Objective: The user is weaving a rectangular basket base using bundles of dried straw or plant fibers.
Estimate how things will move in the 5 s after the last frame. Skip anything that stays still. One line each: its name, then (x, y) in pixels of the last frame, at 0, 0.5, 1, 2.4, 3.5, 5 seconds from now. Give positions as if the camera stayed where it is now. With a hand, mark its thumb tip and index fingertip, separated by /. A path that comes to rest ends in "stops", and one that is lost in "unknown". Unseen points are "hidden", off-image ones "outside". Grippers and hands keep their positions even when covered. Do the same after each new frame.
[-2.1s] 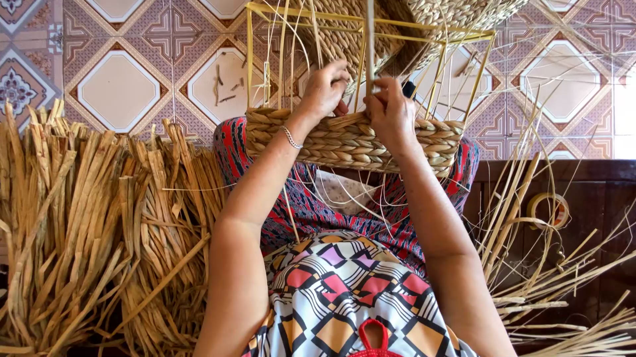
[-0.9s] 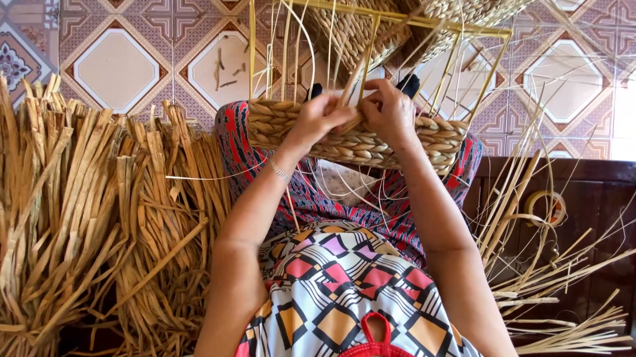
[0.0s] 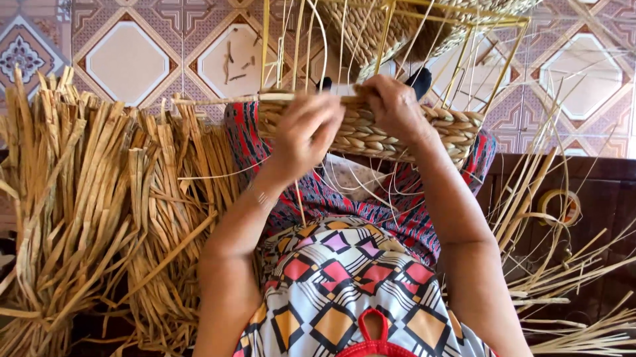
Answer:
dried straw strand: (263, 97) (309, 65) (337, 120) (368, 92) (392, 30) (388, 109)
left hand: (340, 119)/(338, 114) (352, 109)/(353, 105) (346, 97)/(344, 85) (355, 63)/(352, 65) (378, 113)/(373, 102) (393, 86)/(386, 83)
right hand: (368, 96)/(365, 89) (364, 96)/(361, 90) (352, 101)/(357, 94) (391, 91)/(392, 81) (409, 67)/(411, 56) (383, 156)/(374, 157)

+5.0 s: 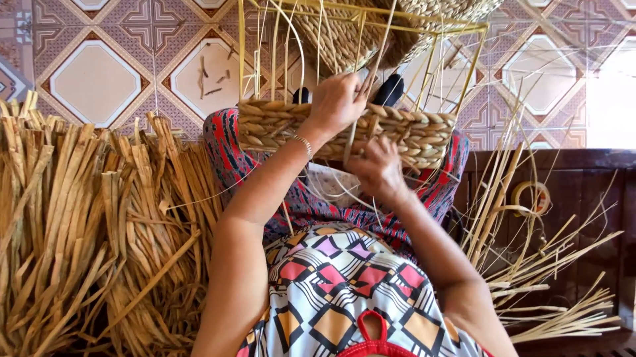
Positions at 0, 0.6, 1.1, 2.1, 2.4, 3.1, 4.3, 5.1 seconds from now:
partly woven basket on yellow wire frame: (348, 121) (342, 120) (336, 119) (325, 121) (325, 122) (333, 125) (347, 128) (351, 128)
dried straw strand: (360, 114) (317, 180) (347, 160) (325, 186) (320, 190) (309, 201) (310, 176) (383, 46)
long dried straw strand: hidden hidden hidden hidden hidden (183, 94) (256, 144) (238, 159)
left hand: (362, 92)/(356, 90) (259, 226)/(284, 203) (326, 112)/(327, 105) (124, 161)/(136, 169) (197, 161)/(187, 163) (183, 115)/(183, 114) (337, 151)/(338, 130) (353, 84)/(354, 61)
right hand: (360, 160)/(351, 161) (364, 101)/(370, 83) (362, 102)/(362, 98) (356, 103)/(358, 100) (356, 104)/(359, 102) (362, 104)/(363, 99) (360, 101)/(353, 97) (359, 105)/(360, 109)

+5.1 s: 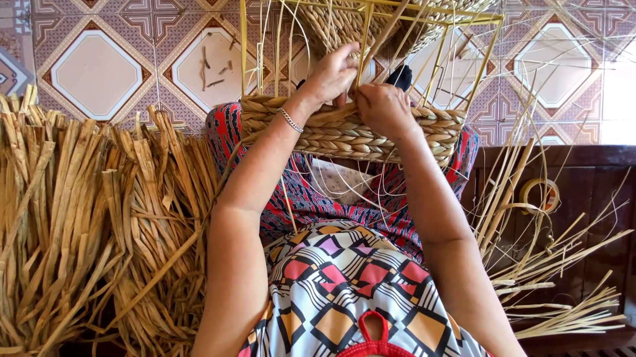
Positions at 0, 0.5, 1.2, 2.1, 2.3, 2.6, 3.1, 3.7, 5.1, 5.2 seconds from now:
dried straw strand: (388, 32) (344, 71) (290, 103) (242, 77) hidden hidden hidden hidden hidden hidden
long dried straw strand: (237, 151) (236, 182) (293, 146) (285, 84) (281, 104) (276, 131) (243, 133) (283, 152) (287, 154) (288, 152)
left hand: (356, 72)/(357, 47) (328, 92)/(328, 91) (246, 87)/(248, 93) (341, 105)/(340, 95) (333, 77)/(331, 84) (312, 86)/(318, 85) (305, 105)/(284, 57) (264, 90)/(269, 78) (227, 94)/(218, 83) (265, 95)/(253, 78)
right hand: (362, 94)/(363, 98) (359, 96)/(363, 81) (347, 97)/(342, 93) (353, 99)/(359, 94) (351, 99)/(359, 93) (347, 100)/(350, 93) (334, 94)/(335, 98) (336, 85)/(340, 89) (354, 86)/(356, 68) (340, 95)/(343, 88)

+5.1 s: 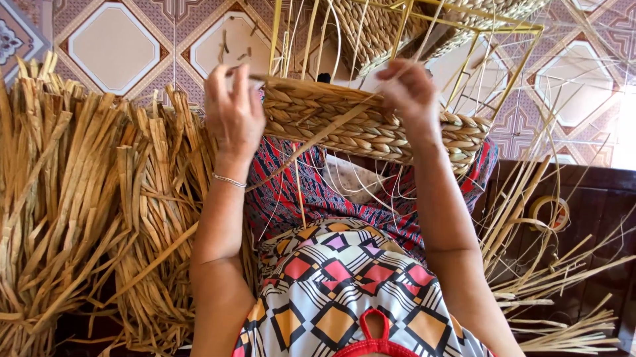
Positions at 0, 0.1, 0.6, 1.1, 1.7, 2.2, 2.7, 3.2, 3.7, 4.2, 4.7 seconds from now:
partly woven basket on yellow wire frame: (378, 113) (378, 113) (379, 116) (379, 118) (378, 118) (381, 119) (362, 119) (362, 114) (374, 115) (378, 116) (380, 117)
long dried straw strand: (308, 145) (308, 143) (315, 144) (325, 44) (288, 99) (308, 128) (290, 131) (281, 135) (302, 129) (220, 166) (305, 112)
thin pale fiber strip: hidden hidden hidden hidden hidden hidden hidden (157, 81) (322, 60) (318, 42) (323, 43)
left hand: (255, 78)/(247, 65) (294, 83)/(285, 64) (319, 138)/(331, 107) (341, 82)/(340, 83) (344, 108)/(347, 98) (305, 91)/(288, 87) (188, 88)/(186, 90) (180, 92)/(186, 100) (317, 42)/(317, 34) (355, 94)/(352, 93) (288, 121)/(280, 121)
right hand: (385, 84)/(389, 65) (368, 91)/(372, 85) (367, 78)/(383, 52) (362, 91)/(361, 88) (354, 89)/(352, 87) (357, 81)/(360, 79) (358, 81)/(360, 81) (357, 82)/(357, 81) (364, 86)/(365, 79) (366, 94)/(367, 93) (354, 79)/(346, 70)

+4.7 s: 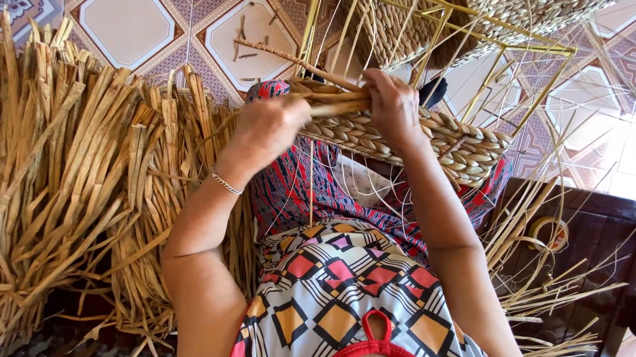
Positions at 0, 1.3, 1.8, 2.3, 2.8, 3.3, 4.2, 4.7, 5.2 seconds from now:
long dried straw strand: (323, 109) (308, 136) (323, 128) (324, 93) (298, 45) (306, 55) (319, 133) (318, 135) (308, 81)
left hand: (305, 116)/(297, 115) (335, 56)/(316, 4) (283, 90)/(300, 67) (313, 85)/(297, 87) (341, 75)/(343, 73) (353, 75)/(358, 71) (334, 85)/(333, 63) (313, 86)/(301, 85) (294, 72)/(285, 73)
right hand: (376, 82)/(370, 72) (365, 98)/(361, 96) (364, 84)/(375, 70) (354, 98)/(351, 88) (365, 92)/(367, 86) (366, 88)/(367, 84) (358, 96)/(360, 88) (361, 78)/(368, 84) (355, 89)/(349, 77)

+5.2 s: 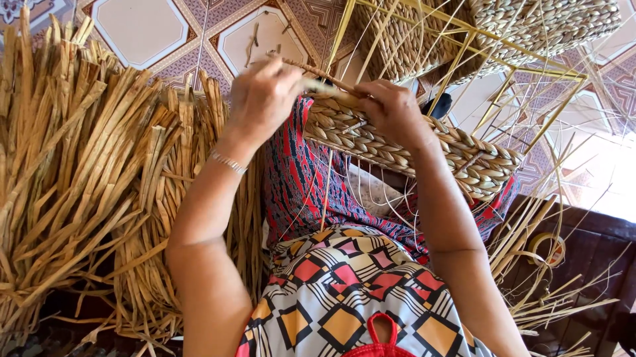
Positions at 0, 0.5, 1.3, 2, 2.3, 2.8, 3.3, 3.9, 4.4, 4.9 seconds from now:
partly woven basket on yellow wire frame: (412, 133) (413, 135) (413, 133) (412, 132) (410, 134) (411, 132) (409, 137) (406, 136) (395, 141) (395, 144)
long dried straw strand: (318, 87) (321, 46) (328, 92) (319, 84) (327, 70) (348, 50) (272, 57) (284, 114) (251, 128) (259, 128)
left hand: (305, 78)/(296, 78) (366, 61)/(359, 64) (324, 85)/(318, 78) (310, 101)/(313, 92) (312, 48)/(316, 40) (351, 58)/(353, 55) (291, 77)/(307, 90) (310, 90)/(298, 92) unknown
right hand: (363, 97)/(358, 85) (367, 96)/(366, 92) (354, 88)/(359, 94) (352, 83)/(347, 78) (345, 95)/(346, 89) (354, 89)/(354, 90) (344, 81)/(350, 77) (343, 84)/(346, 87) (335, 87)/(339, 86) (335, 87)/(338, 85)

